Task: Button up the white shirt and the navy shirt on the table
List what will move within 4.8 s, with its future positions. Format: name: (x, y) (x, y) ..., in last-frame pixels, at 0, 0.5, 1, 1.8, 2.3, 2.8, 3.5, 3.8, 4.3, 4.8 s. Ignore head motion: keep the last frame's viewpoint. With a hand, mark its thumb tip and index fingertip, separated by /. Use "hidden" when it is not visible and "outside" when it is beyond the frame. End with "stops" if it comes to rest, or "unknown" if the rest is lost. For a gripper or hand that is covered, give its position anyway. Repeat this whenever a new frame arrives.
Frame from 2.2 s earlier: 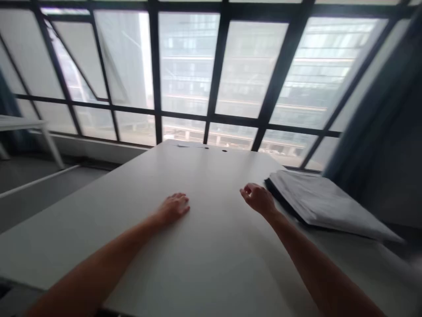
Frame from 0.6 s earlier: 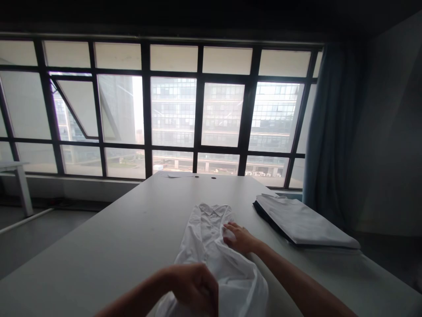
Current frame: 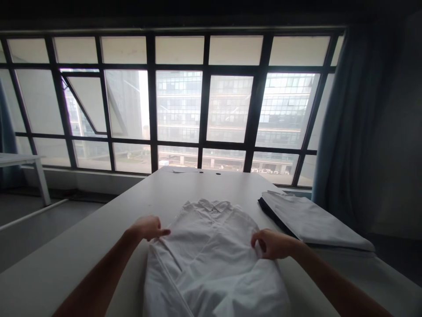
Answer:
white button-up shirt: (211, 260) (212, 277) (212, 266) (211, 269) (210, 257) (207, 247) (207, 251) (209, 251) (208, 251) (207, 244)
left hand: (172, 231)/(157, 241) (205, 252)/(201, 253) (119, 194)/(121, 192) (187, 278)/(198, 245) (204, 237)/(200, 238) (199, 197)/(198, 202) (193, 211)/(193, 207) (202, 200)/(194, 206) (198, 197)/(194, 199) (203, 190)/(199, 184)
right hand: (265, 262)/(254, 251) (217, 252)/(217, 253) (306, 203)/(308, 202) outside (218, 206)/(222, 213) (216, 201)/(223, 197) (223, 210)/(221, 206) (221, 210)/(222, 209) (223, 212)/(223, 210) (212, 196)/(213, 188)

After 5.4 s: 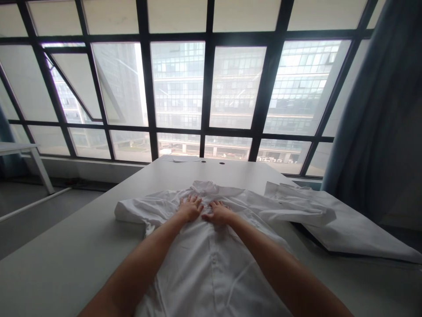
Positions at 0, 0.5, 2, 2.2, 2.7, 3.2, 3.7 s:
white button-up shirt: (210, 248) (210, 243) (213, 250) (213, 253) (214, 261) (213, 263) (216, 266)
left hand: (203, 206)/(203, 201) (202, 206)/(203, 208) (201, 200)/(200, 202) (203, 202)/(201, 199) (213, 218)/(212, 222) (209, 221)/(211, 223) (211, 220)/(212, 222)

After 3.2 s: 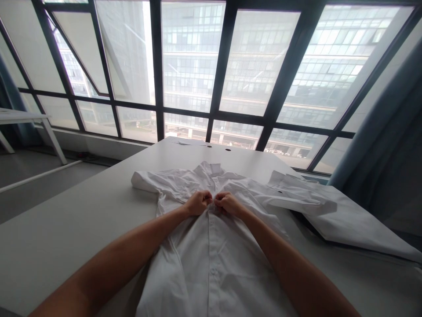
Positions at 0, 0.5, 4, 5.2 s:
white button-up shirt: (211, 236) (213, 239) (100, 200) (100, 200)
white button-up shirt: (359, 225) (359, 225) (220, 216) (235, 251)
left hand: (210, 201)/(212, 203) (212, 200)/(213, 202) (198, 241)/(211, 230) (243, 214)/(238, 207)
right hand: (215, 203)/(217, 207) (217, 204)/(215, 206) (262, 213)/(263, 205) (277, 223)/(279, 221)

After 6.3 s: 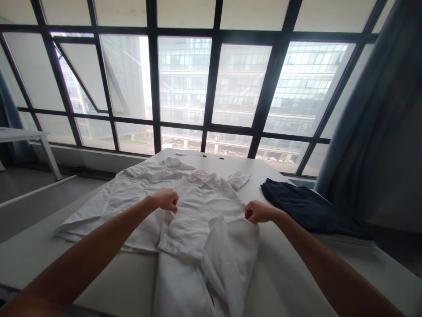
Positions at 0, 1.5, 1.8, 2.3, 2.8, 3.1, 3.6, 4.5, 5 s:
white button-up shirt: (208, 233) (220, 238) (222, 215) (221, 212) (220, 218) (208, 240) (210, 250) stops
left hand: (179, 210)/(176, 207) (195, 208)/(196, 208) (168, 172)/(166, 175) (182, 185)/(179, 182) (164, 208)/(164, 213) (195, 224)/(194, 220) (203, 221)/(195, 224) (209, 209)/(206, 216) (213, 210)/(208, 216)
right hand: (249, 220)/(245, 220) (234, 188)/(239, 192) (283, 169)/(288, 175) (240, 198)/(242, 187) (289, 171)/(298, 164) (238, 214)/(235, 212) (315, 295)/(308, 283) (211, 213)/(212, 217) (210, 214)/(212, 219)

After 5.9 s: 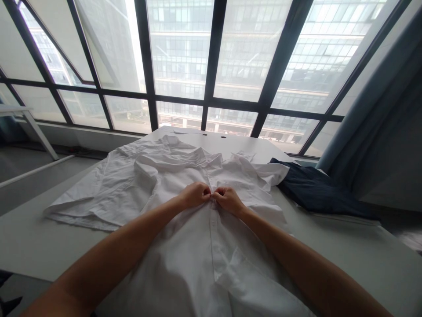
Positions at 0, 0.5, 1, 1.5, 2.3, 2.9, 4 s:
white button-up shirt: (211, 231) (210, 227) (211, 221) (212, 215) (213, 216) (212, 214) (214, 199)
left hand: (210, 195)/(210, 198) (205, 192)/(206, 195) (206, 191)/(203, 197) (211, 177)/(209, 178) (211, 178)/(211, 179) (209, 176)/(210, 176) (180, 167)/(173, 162)
right hand: (213, 194)/(216, 201) (218, 199)/(221, 204) (207, 180)/(213, 182) (214, 176)/(214, 179) (216, 175)/(216, 178) (215, 177)/(215, 179) (246, 173)/(253, 165)

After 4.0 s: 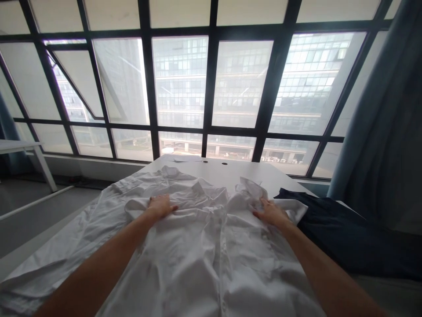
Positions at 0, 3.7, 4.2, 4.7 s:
navy shirt: (356, 238) hidden (215, 284) (220, 283)
right hand: (254, 211)/(261, 199) (263, 224)/(260, 229) (247, 234)/(249, 221) (286, 256)/(281, 259)

